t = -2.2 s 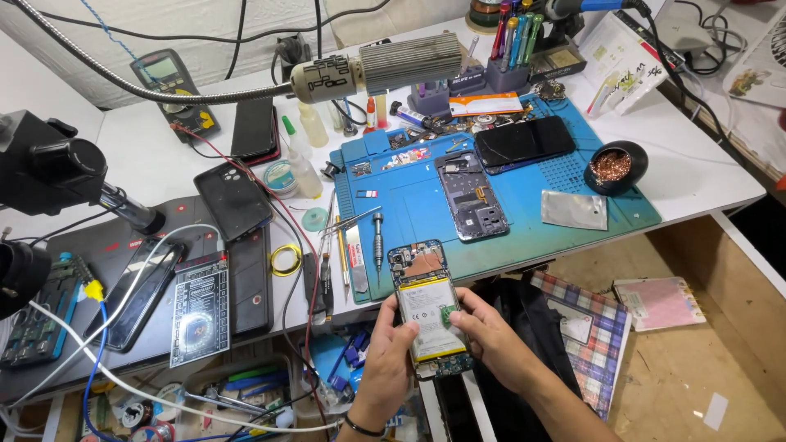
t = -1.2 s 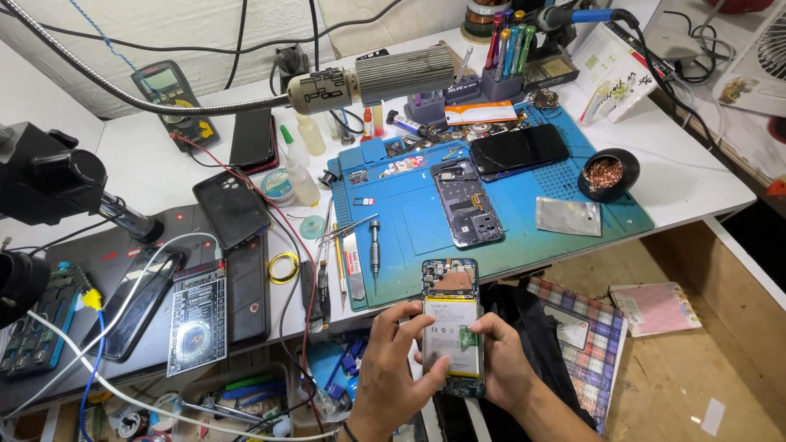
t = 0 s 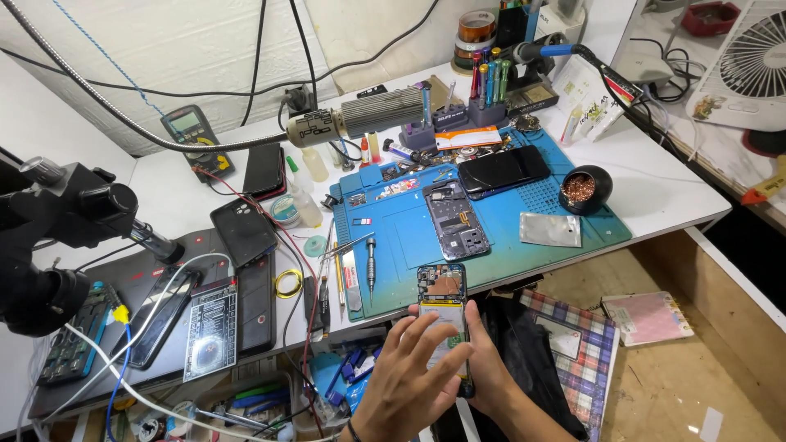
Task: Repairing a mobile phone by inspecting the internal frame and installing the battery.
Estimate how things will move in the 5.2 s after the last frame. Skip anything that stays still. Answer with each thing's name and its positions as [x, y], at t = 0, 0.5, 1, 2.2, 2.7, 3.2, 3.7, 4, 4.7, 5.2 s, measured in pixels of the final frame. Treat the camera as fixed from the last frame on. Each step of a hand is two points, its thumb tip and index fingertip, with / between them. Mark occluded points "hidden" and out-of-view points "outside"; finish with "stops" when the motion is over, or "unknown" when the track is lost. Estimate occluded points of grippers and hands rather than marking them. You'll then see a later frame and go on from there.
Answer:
phone battery with yellow edges: [443, 329] [444, 335] [440, 330] [387, 323] [423, 326] [431, 326] [424, 327] [426, 329] [422, 327] [426, 336]
left hand: [453, 371]/[469, 346] [446, 370]/[445, 331] [447, 338]/[443, 353] [383, 320]/[375, 302] [426, 330]/[418, 312] [437, 331]/[432, 318] [437, 340]/[429, 308] [439, 338]/[430, 310] [432, 329]/[424, 301] [409, 383]/[430, 362]
right hand: [471, 300]/[410, 310] [475, 300]/[417, 303] [470, 307]/[416, 306] [456, 333]/[423, 301] [452, 338]/[434, 291] [448, 342]/[434, 293] [446, 339]/[425, 300] [445, 341]/[422, 306] [411, 353]/[417, 298] [422, 350]/[418, 301]

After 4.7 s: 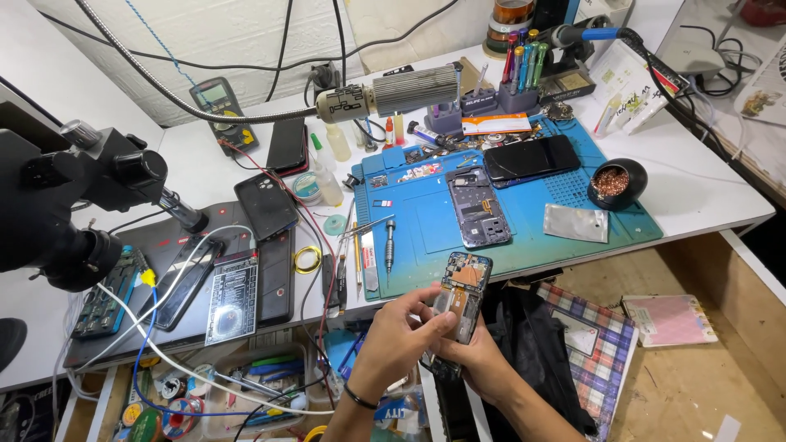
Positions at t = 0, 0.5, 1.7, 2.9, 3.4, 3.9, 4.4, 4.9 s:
left hand: [451, 314]/[444, 286] [424, 365]/[447, 346] [427, 356]/[449, 336] [423, 354]/[423, 330] [440, 345]/[438, 311] [423, 344]/[417, 317] [423, 357]/[442, 341] [433, 356]/[439, 336]
right hand: [429, 336]/[436, 283] [440, 334]/[437, 286] [454, 321]/[445, 279] [457, 319]/[445, 277] [453, 328]/[438, 280] [462, 338]/[436, 279] [457, 341]/[435, 285] [455, 344]/[434, 285]

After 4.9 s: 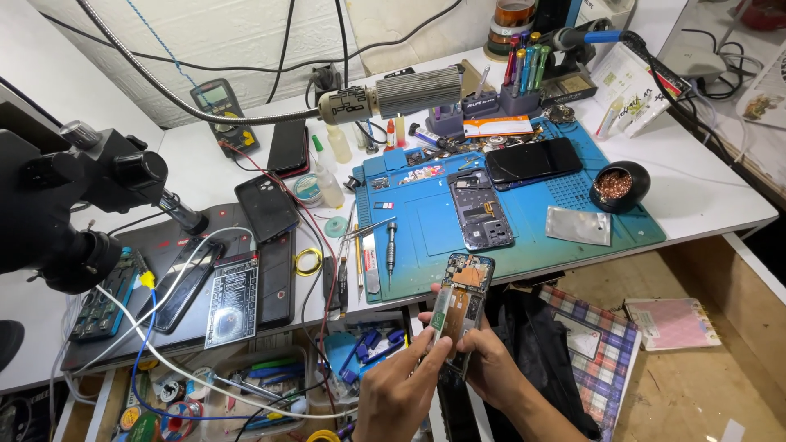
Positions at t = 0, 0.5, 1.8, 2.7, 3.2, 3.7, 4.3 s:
opened phone chassis: [461, 316] [462, 317] [465, 314] [462, 309] [462, 313] [457, 322] [448, 334]
phone battery with yellow edges: [440, 317] [435, 319] [453, 320] [455, 314] [457, 323] [455, 329] [447, 343]
left hand: [438, 359]/[445, 338] [433, 354]/[440, 344] [446, 367]/[440, 366] [459, 355]/[447, 330] [441, 349]/[438, 322] [413, 328]/[419, 308] [435, 357]/[435, 308]
right hand: [460, 347]/[438, 287] [461, 342]/[439, 286] [463, 337]/[443, 283] [463, 349]/[444, 283] [467, 350]/[445, 286] [475, 345]/[430, 292] [472, 358]/[437, 318]

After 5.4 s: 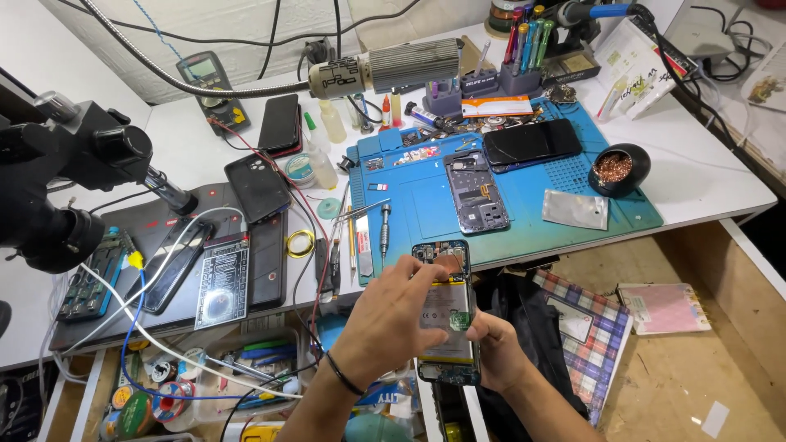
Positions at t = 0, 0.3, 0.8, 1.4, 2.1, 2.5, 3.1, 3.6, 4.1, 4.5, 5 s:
opened phone chassis: [445, 313] [445, 313] [445, 316] [448, 315] [453, 310] [451, 313] [448, 316] [452, 312] [456, 305] [461, 292] [472, 284]
phone battery with yellow edges: [446, 322] [446, 321] [448, 325] [451, 323] [454, 321] [452, 324] [451, 326] [453, 322] [456, 313] [459, 299] [467, 291]
left hand: [445, 339]/[447, 277] [446, 339]/[443, 280] [448, 342]/[446, 281] [448, 338]/[448, 278] [414, 286]/[400, 260] [421, 288]/[427, 287] [419, 293]/[420, 288] [429, 298]/[432, 281] [445, 339]/[432, 285] [439, 321]/[428, 282] [443, 325]/[433, 307]
right hand: [466, 334]/[434, 305] [466, 333]/[439, 306] [466, 328]/[436, 310] [472, 288]/[431, 304] [473, 292]/[423, 287] [467, 292]/[439, 293] [470, 289]/[443, 301] [462, 312]/[443, 292] [466, 306]/[442, 277] [460, 305]/[447, 256] [469, 300]/[460, 249]

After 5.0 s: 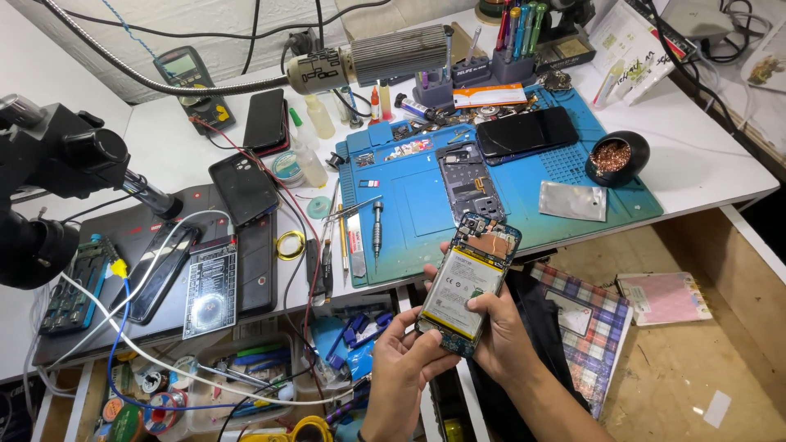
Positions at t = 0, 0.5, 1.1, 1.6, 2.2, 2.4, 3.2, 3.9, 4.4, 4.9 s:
left hand: [439, 328]/[428, 309] [458, 351]/[455, 341] [443, 344]/[440, 337] [428, 334]/[427, 319] [449, 328]/[443, 306] [450, 324]/[444, 303] [443, 322]/[441, 304] [432, 319]/[424, 305] stops
right hand: [465, 302]/[455, 248] [469, 297]/[466, 245] [464, 304]/[462, 247] [468, 299]/[461, 246] [469, 300]/[457, 243] [471, 299]/[459, 243] [463, 299]/[454, 247] [489, 267]/[482, 262] [488, 266]/[484, 253] [489, 266]/[485, 255]

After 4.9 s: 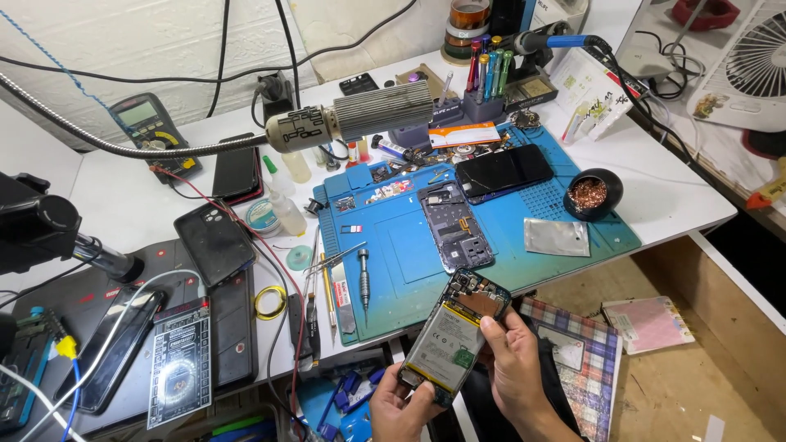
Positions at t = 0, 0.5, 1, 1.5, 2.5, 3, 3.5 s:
opened phone chassis: [454, 336] [456, 334] [453, 335] [472, 318] [433, 343] stops
phone battery with yellow edges: [447, 347] [450, 342] [447, 343] [464, 324] [427, 347] [419, 355] [422, 353]
white charging cable: [43, 399] [43, 399] [43, 399] [43, 399] outside stops
left hand: [430, 377]/[422, 363] [426, 377]/[424, 353] [422, 383]/[418, 359] [376, 425]/[371, 395] [367, 416]/[375, 394] [367, 419]/[371, 400] [364, 420]/[370, 401]
right hand: [483, 317]/[477, 304] [487, 317]/[481, 309] [485, 318]/[484, 321] [501, 313]/[508, 324] [466, 336]/[464, 347] [458, 341]/[452, 333] [462, 341]/[455, 331]

